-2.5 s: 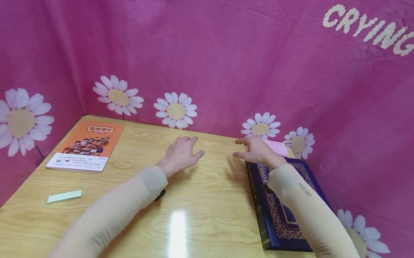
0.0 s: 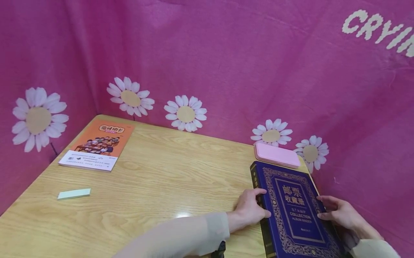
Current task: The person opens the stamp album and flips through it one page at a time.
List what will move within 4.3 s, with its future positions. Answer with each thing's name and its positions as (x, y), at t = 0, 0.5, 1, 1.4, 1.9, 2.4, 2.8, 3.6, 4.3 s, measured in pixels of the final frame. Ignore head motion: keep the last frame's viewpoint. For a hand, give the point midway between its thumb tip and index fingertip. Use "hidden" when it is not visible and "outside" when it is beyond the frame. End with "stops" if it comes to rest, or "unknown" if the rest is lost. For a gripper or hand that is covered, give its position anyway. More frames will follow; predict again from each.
dark blue stamp album: (296, 211) (284, 206) (261, 202) (250, 199) (253, 194) (241, 198) (236, 200) (202, 198) (203, 199)
left hand: (270, 199) (255, 195) (233, 190) (221, 186) (226, 168) (250, 144) (236, 143) (141, 161) (191, 169)
right hand: (314, 203) (303, 200) (284, 193) (272, 190) (284, 171) (251, 141) (237, 143) (261, 176) (258, 173)

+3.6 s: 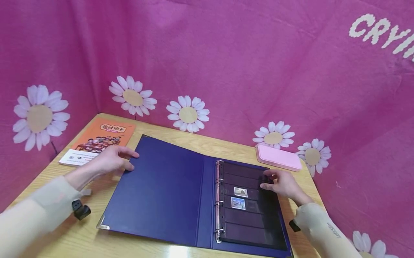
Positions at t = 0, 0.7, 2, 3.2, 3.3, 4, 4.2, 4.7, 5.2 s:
left hand: (142, 162) (193, 170) unknown
right hand: (262, 178) (260, 175) (267, 173) (277, 162) (275, 157) (251, 145) (245, 143) (240, 142) (247, 147)

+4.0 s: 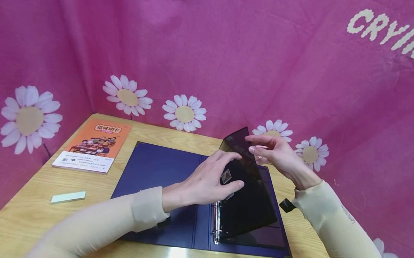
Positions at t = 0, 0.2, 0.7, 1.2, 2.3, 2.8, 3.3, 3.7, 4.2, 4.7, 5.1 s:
left hand: (243, 168) (253, 166) (250, 173) (231, 166) (164, 179) (161, 188) (197, 181) (204, 189) (203, 190) unknown
right hand: (248, 144) (243, 143) (237, 141) (244, 146) (257, 182) (257, 181) (258, 179) (257, 176) (258, 170) (259, 165) (263, 163)

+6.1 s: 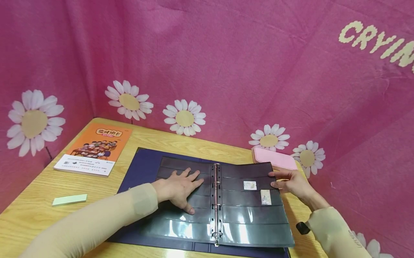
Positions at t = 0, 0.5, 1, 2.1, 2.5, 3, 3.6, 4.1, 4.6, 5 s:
right hand: (269, 177) (271, 164) (259, 151) (235, 143) (233, 145) (241, 151) (257, 174) stops

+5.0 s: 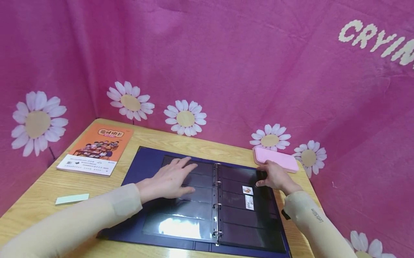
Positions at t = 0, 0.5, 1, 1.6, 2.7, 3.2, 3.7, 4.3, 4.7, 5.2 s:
left hand: (198, 175) (208, 185) unknown
right hand: (256, 175) (258, 173) (265, 180) (271, 176) (255, 150) (250, 148) (236, 149) (246, 156) (257, 172) (259, 175)

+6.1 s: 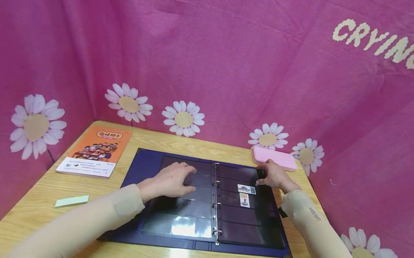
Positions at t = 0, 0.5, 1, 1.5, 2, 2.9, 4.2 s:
left hand: (196, 179) (204, 187) (204, 187) (205, 187) (205, 185) (260, 178) (169, 183)
right hand: (257, 174) (260, 171) (266, 181) (270, 167) (259, 148) (242, 145) (259, 179)

